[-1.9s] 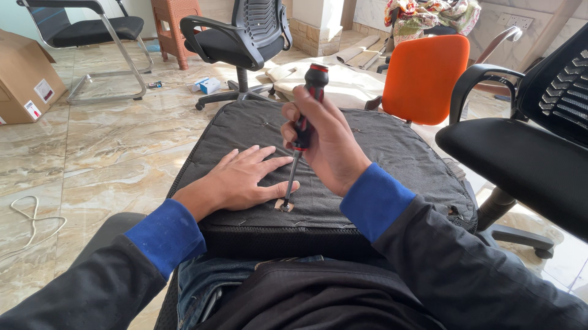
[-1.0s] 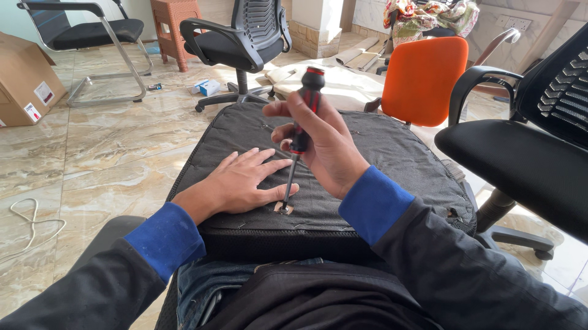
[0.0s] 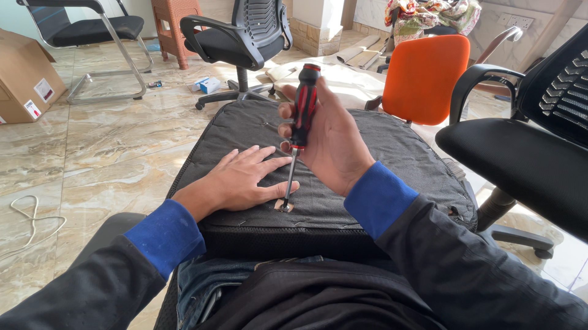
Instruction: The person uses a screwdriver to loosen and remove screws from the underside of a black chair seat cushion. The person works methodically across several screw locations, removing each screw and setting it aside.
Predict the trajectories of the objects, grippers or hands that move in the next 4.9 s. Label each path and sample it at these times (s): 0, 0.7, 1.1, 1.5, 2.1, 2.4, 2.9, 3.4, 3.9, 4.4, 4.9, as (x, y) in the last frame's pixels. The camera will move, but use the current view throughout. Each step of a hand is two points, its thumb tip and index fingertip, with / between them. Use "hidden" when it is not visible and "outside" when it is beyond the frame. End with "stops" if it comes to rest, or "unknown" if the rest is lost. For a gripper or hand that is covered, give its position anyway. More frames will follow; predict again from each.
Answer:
right hand: (324, 76)/(280, 91) (307, 88)/(281, 97) (306, 90)/(277, 94) (302, 88)/(277, 97) (292, 98)/(283, 92) (314, 84)/(279, 89) (305, 88)/(280, 91) (308, 85)/(281, 97) (298, 89)/(281, 96) (303, 89)/(288, 98) (304, 83)/(290, 102)

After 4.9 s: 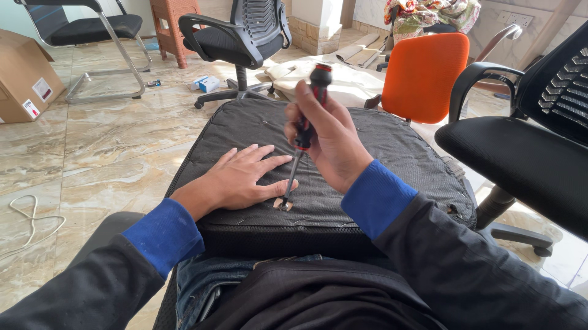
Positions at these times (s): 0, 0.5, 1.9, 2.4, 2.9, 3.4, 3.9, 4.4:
right hand: (302, 81)/(289, 100) (319, 72)/(298, 95) (304, 84)/(295, 99) (294, 94)/(291, 99) (301, 92)/(296, 95) (302, 91)/(295, 92) (301, 88)/(297, 89) (302, 95)/(296, 92)

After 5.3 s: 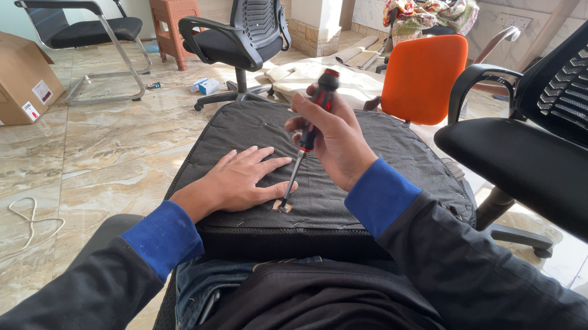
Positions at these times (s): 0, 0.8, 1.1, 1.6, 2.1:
red and black screwdriver: (309, 134) (298, 131) (300, 132) (295, 131) (295, 130)
right hand: (301, 91)/(298, 92) (306, 93)/(292, 96) (319, 86)/(295, 96) (314, 85)/(284, 95) (312, 84)/(281, 92)

